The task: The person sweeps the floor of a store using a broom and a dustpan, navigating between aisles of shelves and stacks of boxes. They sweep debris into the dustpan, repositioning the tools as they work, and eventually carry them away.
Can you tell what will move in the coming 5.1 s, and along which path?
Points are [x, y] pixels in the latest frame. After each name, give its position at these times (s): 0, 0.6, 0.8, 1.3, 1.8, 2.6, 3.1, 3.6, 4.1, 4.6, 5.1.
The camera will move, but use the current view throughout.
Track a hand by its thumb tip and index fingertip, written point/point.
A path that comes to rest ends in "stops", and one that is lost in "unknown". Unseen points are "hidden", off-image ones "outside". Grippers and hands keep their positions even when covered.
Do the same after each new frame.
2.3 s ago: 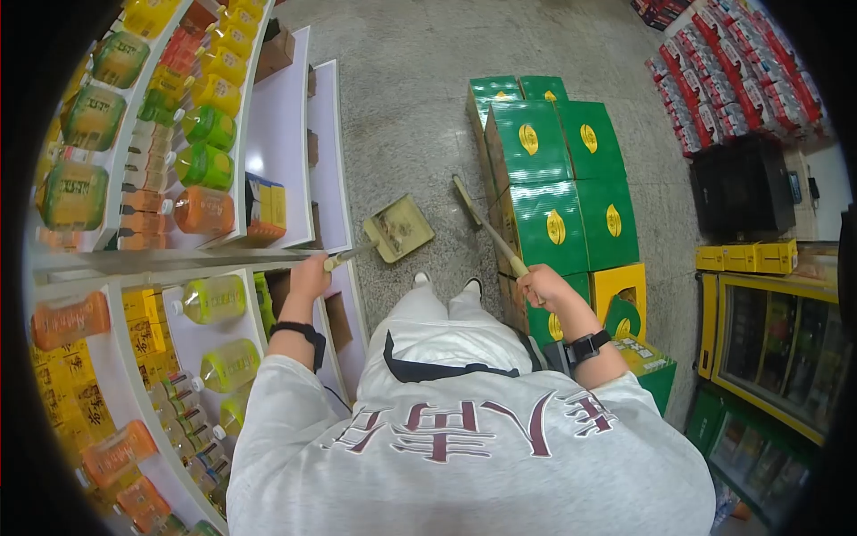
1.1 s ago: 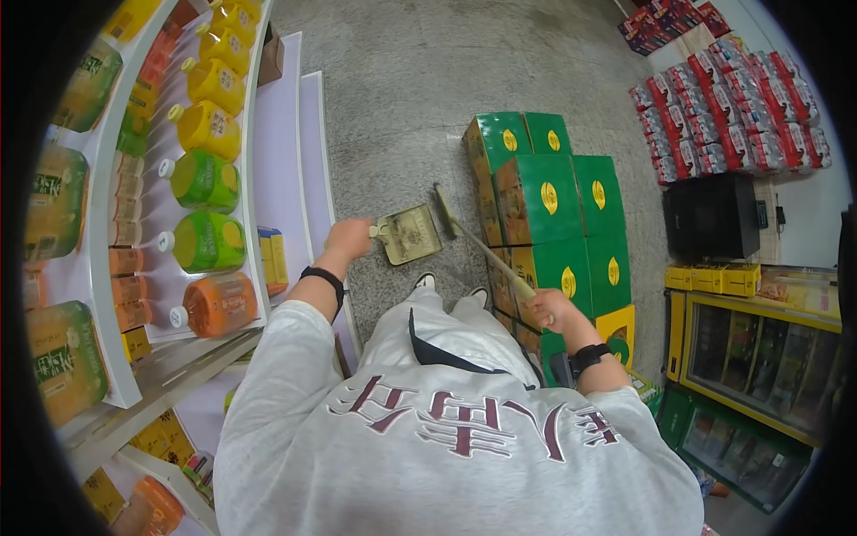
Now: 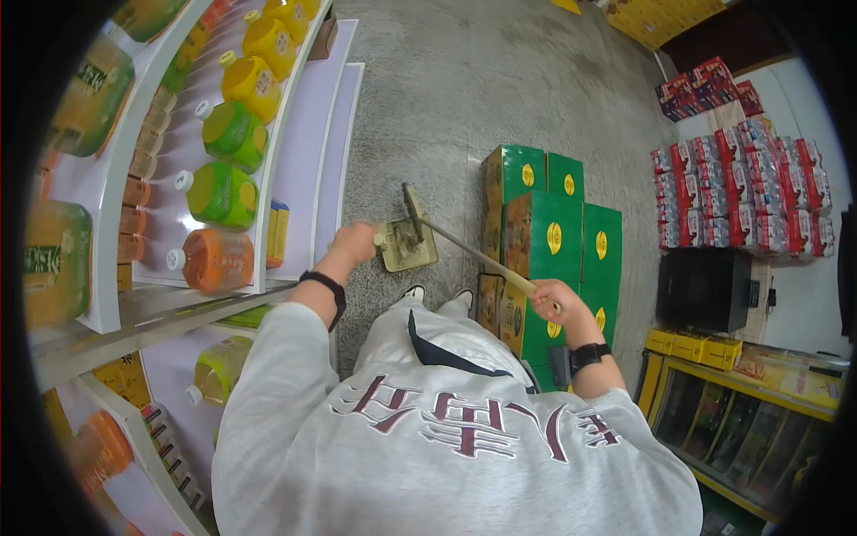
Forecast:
pale green long-handled dustpan: [404, 247] [354, 265] [347, 263] [349, 258] [346, 255] [408, 190] [471, 113] [467, 82] [445, 65] [434, 59] [431, 65]
pale green broom: [463, 247] [420, 200] [408, 221] [398, 237] [395, 237] [480, 148] [541, 114] [522, 97] [497, 77] [478, 71] [481, 80]
left hand: [370, 243]/[375, 237] [332, 299]/[330, 297] [330, 300]/[327, 296] [334, 295]/[329, 290] [334, 294]/[327, 289] [355, 228]/[352, 228] [423, 106]/[424, 106] [429, 68]/[431, 69] [417, 61]/[418, 62] stops
right hand: [533, 294]/[534, 292] [457, 247]/[456, 244] [448, 266]/[447, 263] [472, 281]/[467, 274] [476, 270]/[470, 264] [551, 202]/[545, 201] [552, 154]/[551, 155] [520, 133]/[521, 134] [520, 117]/[520, 116] [521, 100]/[524, 100] [537, 106]/[534, 107]

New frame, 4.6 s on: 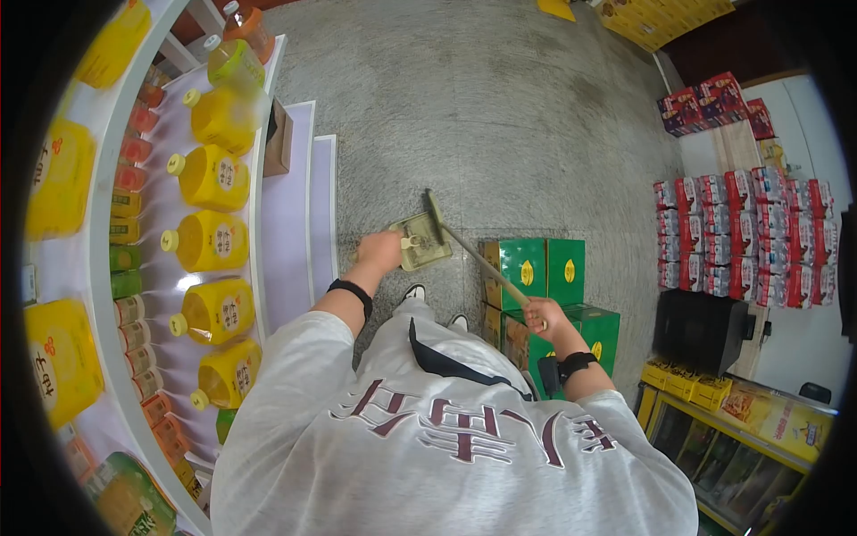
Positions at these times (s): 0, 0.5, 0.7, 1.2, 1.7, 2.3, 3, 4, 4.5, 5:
pale green long-handled dustpan: [418, 243] [415, 249] [406, 249] [357, 278] [350, 273] [376, 253] [502, 152] [547, 140] [537, 120] [507, 110]
pale green broom: [474, 255] [478, 264] [476, 248] [437, 228] [405, 250] [440, 234] [592, 180] [591, 162] [577, 154] [549, 125]
left hand: [396, 250]/[399, 243] [391, 254]/[396, 246] [370, 280]/[370, 271] [328, 325]/[326, 322] [325, 324]/[322, 319] [323, 308]/[321, 309] [455, 153]/[454, 152] [515, 119]/[513, 119] [517, 117]/[515, 115] [493, 109]/[493, 109]
right hand: [524, 307]/[528, 305] [541, 312]/[539, 307] [547, 318]/[538, 304] [473, 280]/[472, 272] [479, 291]/[472, 282] [517, 256]/[508, 252] [592, 232]/[591, 231] [588, 206]/[583, 207] [585, 208]/[579, 208] [588, 169]/[587, 171]

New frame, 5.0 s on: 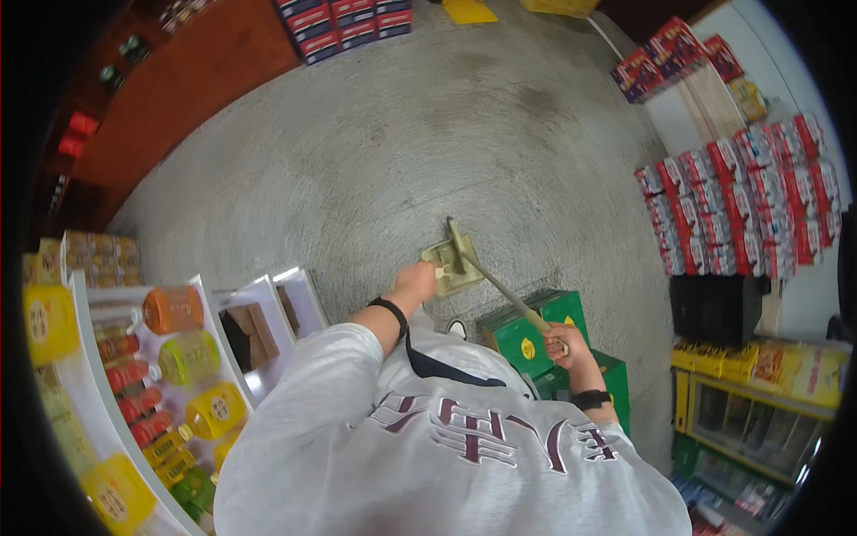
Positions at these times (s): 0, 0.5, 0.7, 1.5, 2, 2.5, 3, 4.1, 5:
pale green long-handled dustpan: [449, 269] [360, 281] [325, 301] [308, 314] [310, 306] [337, 284] [385, 195] [437, 119] [409, 107]
pale green broom: [497, 285] [423, 238] [397, 234] [348, 269] [348, 264] [373, 244] [499, 148] [489, 125] [456, 101]
left hand: [433, 280]/[434, 273] [333, 332]/[333, 328] [317, 352]/[316, 348] [302, 356]/[300, 351] [302, 353]/[300, 350] [303, 351]/[303, 350] [332, 221]/[328, 221] [387, 117]/[389, 118] [383, 109]/[386, 110]
right hand: [548, 333]/[548, 331] [474, 297]/[472, 294] [436, 269]/[436, 267] [409, 282]/[404, 277] [420, 272]/[413, 266] [444, 227]/[435, 228] [561, 191]/[562, 192] [493, 162]/[497, 164] [502, 122]/[505, 125]

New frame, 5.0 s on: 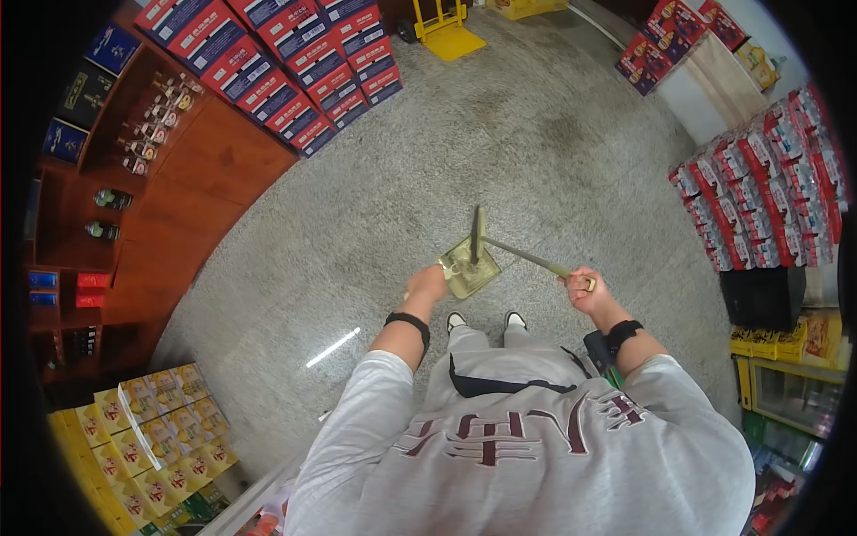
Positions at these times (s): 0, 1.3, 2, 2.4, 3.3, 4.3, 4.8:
pale green long-handled dustpan: [465, 269] [370, 336] [339, 380] [339, 375] [354, 354] [404, 181] [411, 165]
pale green broom: [516, 252] [409, 269] [357, 351] [360, 323] [373, 330] [492, 130] [493, 124]
left hand: [438, 282]/[440, 278] [365, 388]/[362, 383] [340, 408]/[340, 406] [341, 407]/[339, 405] [342, 406]/[340, 405] [365, 232]/[364, 228] [367, 193]/[366, 191]
right hand: [572, 274]/[575, 275] [476, 308]/[471, 302] [401, 345]/[407, 339] [423, 324]/[428, 320] [433, 304]/[432, 305] [513, 164]/[517, 165] [518, 154]/[520, 158]

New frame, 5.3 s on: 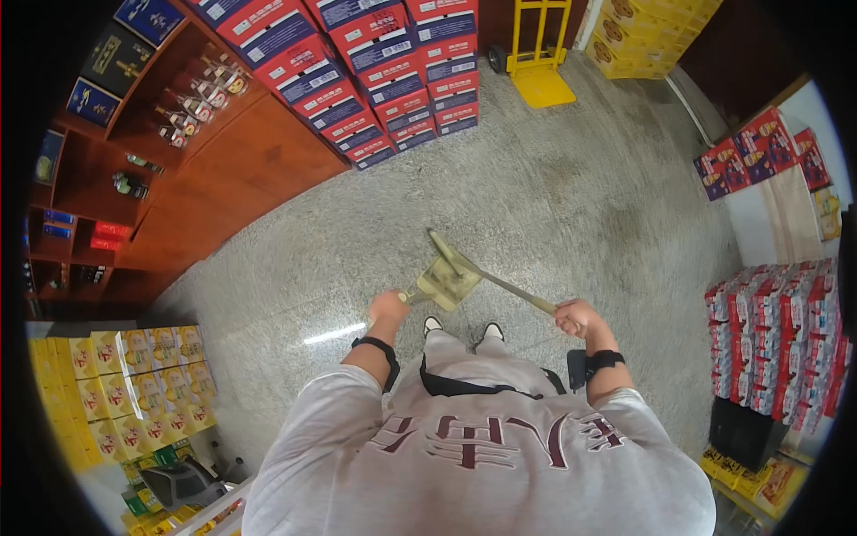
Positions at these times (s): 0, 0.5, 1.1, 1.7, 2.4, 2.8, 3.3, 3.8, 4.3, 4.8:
pale green long-handled dustpan: [445, 283] [433, 281] [425, 283] [381, 293] [309, 328] [304, 330] [303, 333] [323, 309] [369, 220] [428, 159]
pale green broom: [494, 280] [478, 272] [483, 269] [399, 251] [353, 267] [326, 302] [321, 309] [356, 260] [478, 162] [510, 150]
left hand: [401, 303]/[400, 298] [402, 306]/[402, 300] [400, 303]/[402, 299] [340, 327]/[339, 323] [290, 365]/[292, 363] [290, 362]/[290, 359] [290, 362]/[289, 358] [292, 363]/[290, 358] [319, 256]/[321, 254] [389, 173]/[388, 172]
right hand: [555, 315]/[552, 314] [523, 316]/[524, 316] [511, 314]/[512, 316] [474, 291]/[473, 289] [379, 291]/[385, 290] [367, 296]/[371, 299] [359, 310]/[362, 310] [424, 248]/[425, 249] [510, 207]/[511, 209] [520, 182]/[525, 187]

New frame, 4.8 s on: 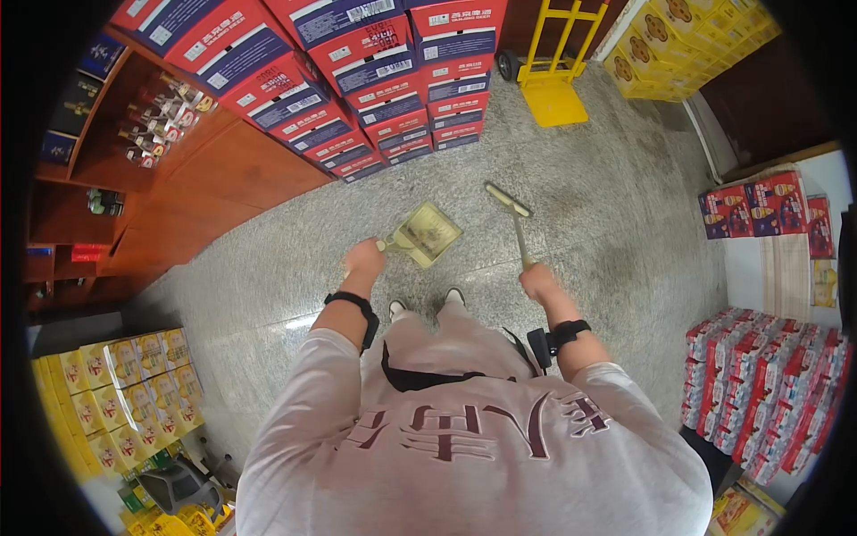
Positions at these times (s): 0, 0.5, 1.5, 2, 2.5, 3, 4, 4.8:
pale green long-handled dustpan: [423, 236] [419, 227] [395, 227] [367, 238] [288, 266] [273, 272] [294, 264] [449, 284]
pale green broom: [518, 230] [481, 237] [448, 226] [426, 220] [368, 214] [301, 250] [336, 237] [540, 342]
left hand: [379, 252]/[378, 247] [379, 236]/[376, 233] [373, 238]/[371, 235] [318, 248]/[317, 245] [258, 293]/[261, 289] [250, 299]/[250, 293] [252, 297]/[254, 294] [380, 274]/[380, 264]
right hand: [524, 275]/[528, 275] [523, 296]/[520, 295] [474, 279]/[474, 276] [471, 300]/[473, 285] [396, 249]/[403, 251] [351, 254]/[352, 254] [368, 276]/[372, 274] [545, 405]/[544, 402]

